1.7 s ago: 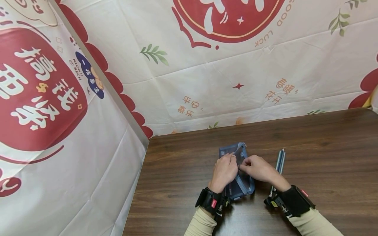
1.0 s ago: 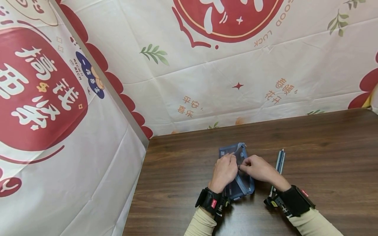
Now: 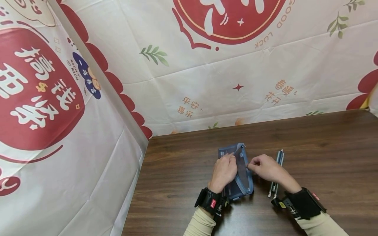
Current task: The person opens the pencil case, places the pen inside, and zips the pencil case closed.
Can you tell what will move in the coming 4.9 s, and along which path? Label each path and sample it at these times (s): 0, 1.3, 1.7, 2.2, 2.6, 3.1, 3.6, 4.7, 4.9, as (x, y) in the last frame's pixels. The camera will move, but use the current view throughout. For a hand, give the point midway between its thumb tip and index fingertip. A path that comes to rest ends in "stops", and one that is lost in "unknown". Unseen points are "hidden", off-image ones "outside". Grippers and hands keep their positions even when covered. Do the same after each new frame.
light green pencil: (281, 167) (281, 167) (281, 167) (281, 167) (279, 178) (278, 178) (279, 178) (282, 175) (281, 174)
right hand: (255, 169) (290, 170) (292, 172) (291, 173) (290, 174) (289, 174) (288, 174) (290, 170) (290, 169)

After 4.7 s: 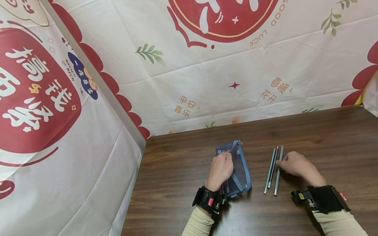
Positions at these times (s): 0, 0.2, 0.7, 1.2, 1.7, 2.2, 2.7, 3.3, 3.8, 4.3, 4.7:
light green pencil: (279, 171) (278, 170) (276, 166) (273, 164) (268, 161) (263, 158) (258, 156) (250, 156) (244, 160) (239, 164) (235, 164)
right hand: (287, 167) (287, 165) (285, 164) (284, 161) (279, 157) (275, 154) (267, 154) (258, 154) (252, 160) (247, 165) (244, 166)

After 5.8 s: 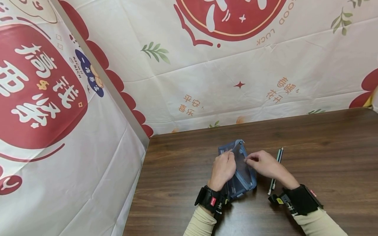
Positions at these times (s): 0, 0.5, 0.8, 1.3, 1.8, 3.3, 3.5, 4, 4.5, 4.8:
right hand: (251, 161) (272, 157) (280, 158) (290, 162) (291, 165) (287, 167) stops

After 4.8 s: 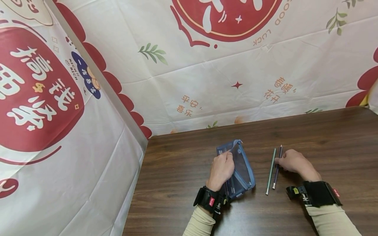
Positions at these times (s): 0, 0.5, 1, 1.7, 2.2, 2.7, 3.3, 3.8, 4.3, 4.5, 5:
dark blue pencil: (278, 167) (276, 162) (274, 156) (272, 152) (271, 150) (269, 149) (264, 150) (259, 153) (251, 158) (248, 159) (245, 162)
right hand: (285, 164) (285, 159) (283, 155) (280, 151) (278, 148) (276, 148) (271, 149) (266, 152) (258, 157) (256, 158) (253, 162)

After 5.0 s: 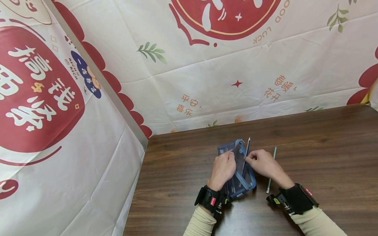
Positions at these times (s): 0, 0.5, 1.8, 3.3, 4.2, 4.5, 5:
right hand: (253, 161) (250, 166) (250, 164) (279, 161) (279, 164) (278, 166) (277, 167)

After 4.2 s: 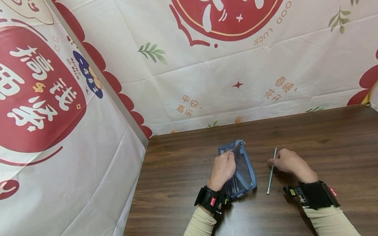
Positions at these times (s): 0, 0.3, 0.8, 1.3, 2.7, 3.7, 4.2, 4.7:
light green pencil: (272, 171) (271, 171) (271, 171) (271, 171) (271, 171) (272, 169) (271, 166) (270, 160)
right hand: (280, 166) (278, 167) (278, 169) (278, 169) (279, 167) (279, 165) (280, 161) (281, 156)

